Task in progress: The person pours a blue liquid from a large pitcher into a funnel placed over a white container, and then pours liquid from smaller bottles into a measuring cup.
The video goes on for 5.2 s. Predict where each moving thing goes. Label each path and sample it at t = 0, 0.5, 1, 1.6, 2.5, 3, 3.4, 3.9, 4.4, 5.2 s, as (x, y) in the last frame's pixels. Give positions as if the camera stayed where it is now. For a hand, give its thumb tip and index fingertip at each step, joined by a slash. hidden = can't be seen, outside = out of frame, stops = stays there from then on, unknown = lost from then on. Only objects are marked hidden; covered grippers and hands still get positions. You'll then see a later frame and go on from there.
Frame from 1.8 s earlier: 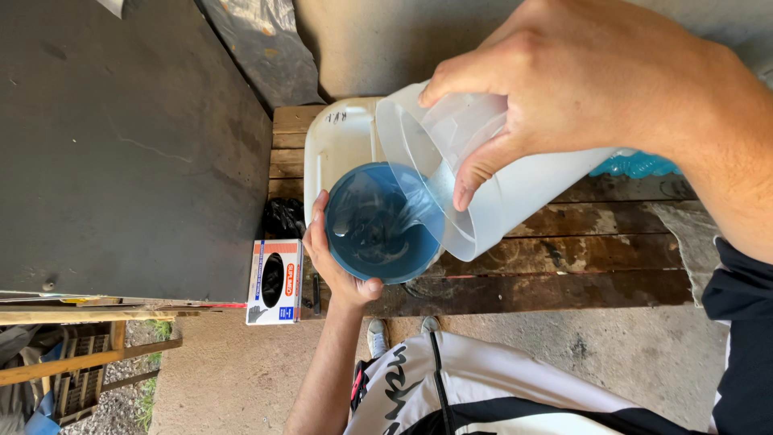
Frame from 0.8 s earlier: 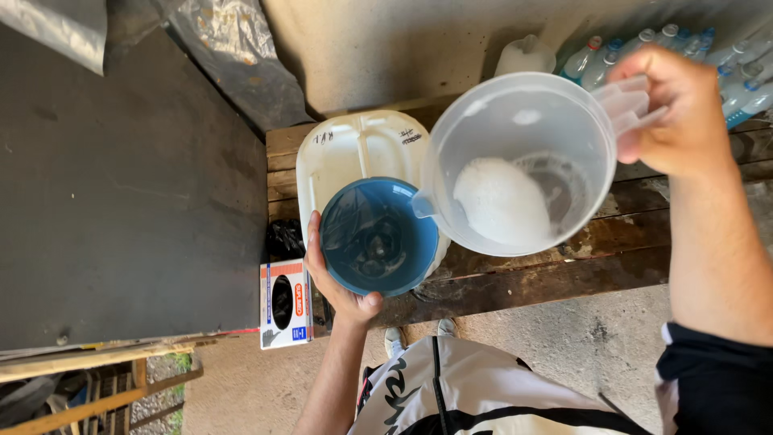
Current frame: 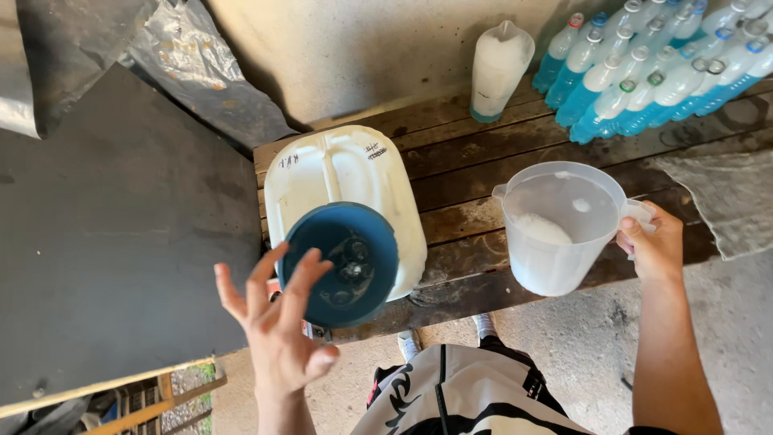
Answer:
translucent plastic measuring pitcher: (559, 227) (561, 188) (545, 196) (551, 198) (542, 127) (489, 0) outside outside outside outside
left hand: (336, 351)/(319, 254) (405, 367)/(360, 327) (571, 301)/(563, 282) (585, 272)/(560, 253) (586, 158)/(579, 175) (552, 68)/(523, 74) (532, 75)/(511, 66) (522, 74)/(511, 61) (501, 71)/(505, 61) (488, 78)/(495, 60)
right hand: (626, 221)/(626, 224) (597, 217)/(588, 218) (562, 237)/(550, 224) (585, 271)/(583, 263) (726, 225)/(711, 228) (744, 248)/(728, 253) (740, 263)/(725, 269) (735, 283)/(719, 288) (728, 296)/(713, 302) (721, 310)/(708, 318)

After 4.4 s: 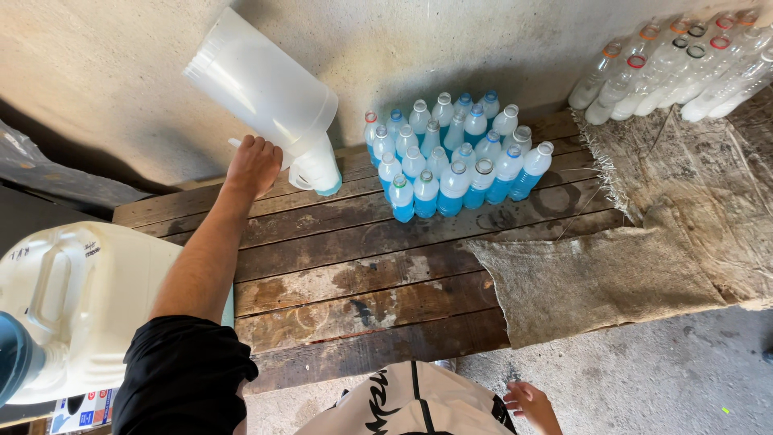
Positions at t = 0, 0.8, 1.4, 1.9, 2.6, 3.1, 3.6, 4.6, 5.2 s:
translucent plastic measuring pitcher: (262, 82) (260, 81) (256, 72) (260, 69) (290, 86) (226, 115) (196, 129) (354, 267) (365, 278)
left hand: (266, 169)/(269, 161) (253, 175)/(258, 160) (246, 156)/(251, 148) (248, 152)/(252, 141) (272, 168)/(277, 158) (282, 185)/(261, 186) (246, 156)/(238, 175) (327, 294)/(328, 311) (341, 314)/(340, 328)
right hand: (510, 385)/(505, 389) (509, 399)/(505, 404) (514, 394)/(507, 401) (514, 396)/(507, 401) (516, 397)/(509, 403) (517, 390)/(510, 395) (525, 382)/(517, 387) (546, 384)/(538, 390) outside

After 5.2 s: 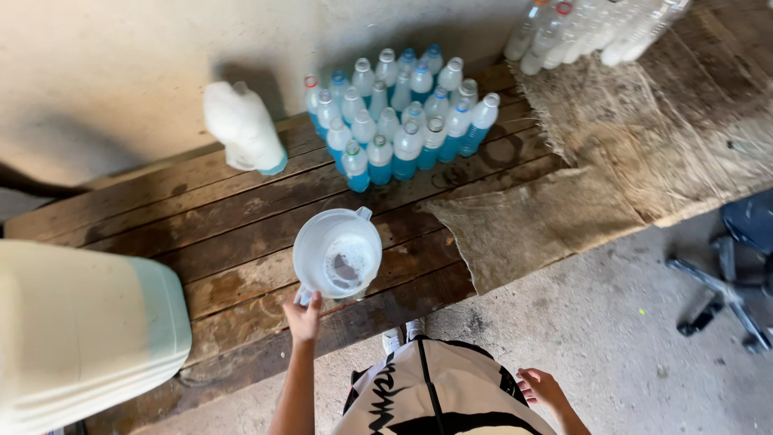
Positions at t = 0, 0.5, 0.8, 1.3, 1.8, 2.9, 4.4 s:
clear bottle with blue neck ring: (454, 130) (454, 130) (454, 130) (454, 130) (454, 134) (513, 214) (256, 310)
clear bottle with white neck: (479, 124) (479, 124) (479, 124) (479, 124) (487, 129) (546, 216) (436, 255)
left hand: (319, 294)/(319, 308) (310, 297)/(307, 287) (291, 298)/(285, 287) (454, 142)/(444, 137) (470, 117)/(460, 109) (540, 216)/(521, 189) (285, 323)/(283, 286)
right hand: (519, 370)/(515, 376) (527, 387)/(526, 393) (546, 330)/(542, 334) (534, 143)/(534, 128) (499, 119)/(501, 107) (543, 223)/(552, 198) (434, 276)/(390, 238)

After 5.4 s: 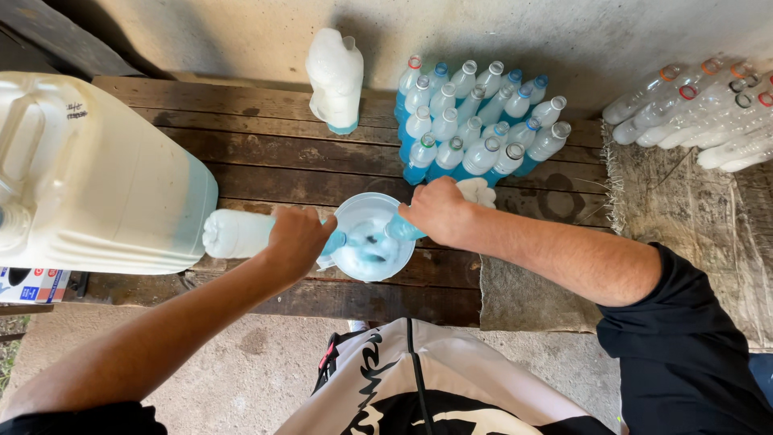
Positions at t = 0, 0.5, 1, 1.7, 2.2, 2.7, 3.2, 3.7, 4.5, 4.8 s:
clear bottle with blue neck ring: (273, 236) (295, 219) (301, 203) (319, 183) (320, 179) (326, 181) (328, 181) (313, 186) (453, 293) (530, 312)
clear bottle with white neck: (442, 210) (438, 207) (432, 216) (439, 221) (435, 226) (441, 227) (444, 229) (455, 233) (546, 266) (590, 316)
left hand: (300, 251)/(326, 226) (312, 242)/(337, 221) (320, 224)/(346, 206) (328, 221)/(364, 208) (329, 219)/(367, 209) (332, 215)/(366, 213) (342, 211)/(368, 217) (326, 215)/(366, 214) (489, 304)/(451, 254) (564, 327)/(544, 290)
right hand: (443, 220)/(403, 208) (429, 214)/(419, 214) (424, 223)/(421, 224) (433, 225)/(430, 229) (430, 233)/(427, 235) (434, 237)/(428, 233) (442, 245)/(436, 233) (457, 253)/(427, 221) (587, 269)/(525, 253) (624, 320)/(570, 298)

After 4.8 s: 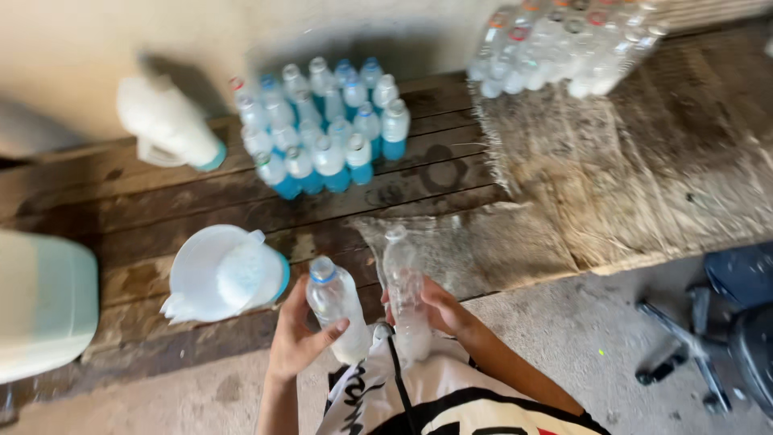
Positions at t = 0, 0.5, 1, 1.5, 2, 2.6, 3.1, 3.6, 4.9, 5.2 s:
clear bottle with blue neck ring: (337, 309) (401, 317) (470, 275) (556, 153) (557, 98) (560, 74) stops
clear bottle with white neck: (406, 294) (475, 327) (556, 268) (610, 145) (587, 85) (582, 68) (596, 58) (585, 69) stops
left hand: (346, 320)/(335, 285) (414, 339)/(407, 282) (513, 265)/(497, 224) (603, 138)/(591, 100) (587, 88)/(585, 55) (583, 66)/(588, 38) (575, 70)/(593, 32) (588, 81)/(598, 35) (369, 254)/(354, 243) (335, 158)/(311, 138)
right hand: (421, 291)/(385, 280) (484, 339)/(491, 289) (596, 249)/(577, 225) (637, 135)/(649, 108) (616, 64)/(618, 51) (605, 48)/(601, 40) (616, 41)/(616, 18) (631, 78)/(640, 53) (463, 256)/(462, 243) (379, 181)/(373, 153)

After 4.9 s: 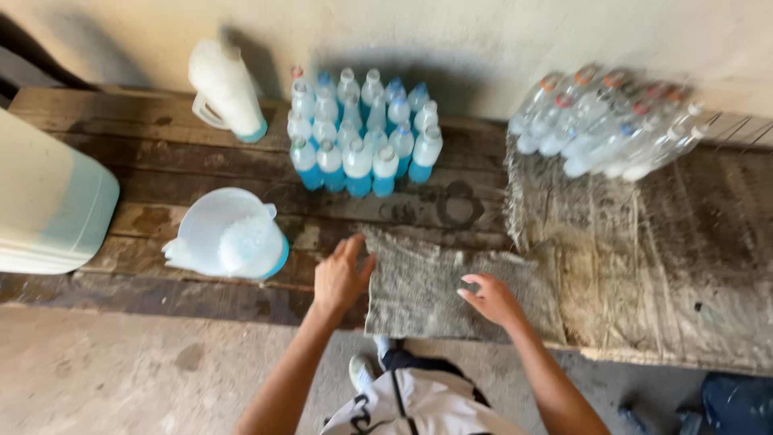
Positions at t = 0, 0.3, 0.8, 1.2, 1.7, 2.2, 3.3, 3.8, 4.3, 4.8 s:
wide clear plastic bottle: (358, 166) (358, 166) (361, 169) (357, 207) (354, 252) (353, 259) (175, 266) (150, 251) stops
clear bottle with black neck ring: (385, 170) (385, 170) (388, 184) (405, 245) (409, 269) (410, 273) (305, 273) (293, 256) (289, 235) (291, 222)
left hand: (373, 259)/(362, 244) (369, 161)/(353, 137) (366, 163)/(356, 155) (360, 208)/(355, 194) (357, 257)/(354, 241) (363, 276)/(350, 233) (161, 289)/(154, 250) (144, 278)/(144, 237) (137, 277)/(143, 238) (133, 262)/(143, 232)
right hand: (461, 291)/(463, 279) (403, 194)/(405, 167) (383, 184)/(390, 170) (389, 230)/(407, 226) (398, 263)/(411, 252) (383, 287)/(408, 250) (272, 287)/(273, 233) (253, 270)/(243, 219) (258, 243)/(225, 205) (270, 230)/(229, 206)

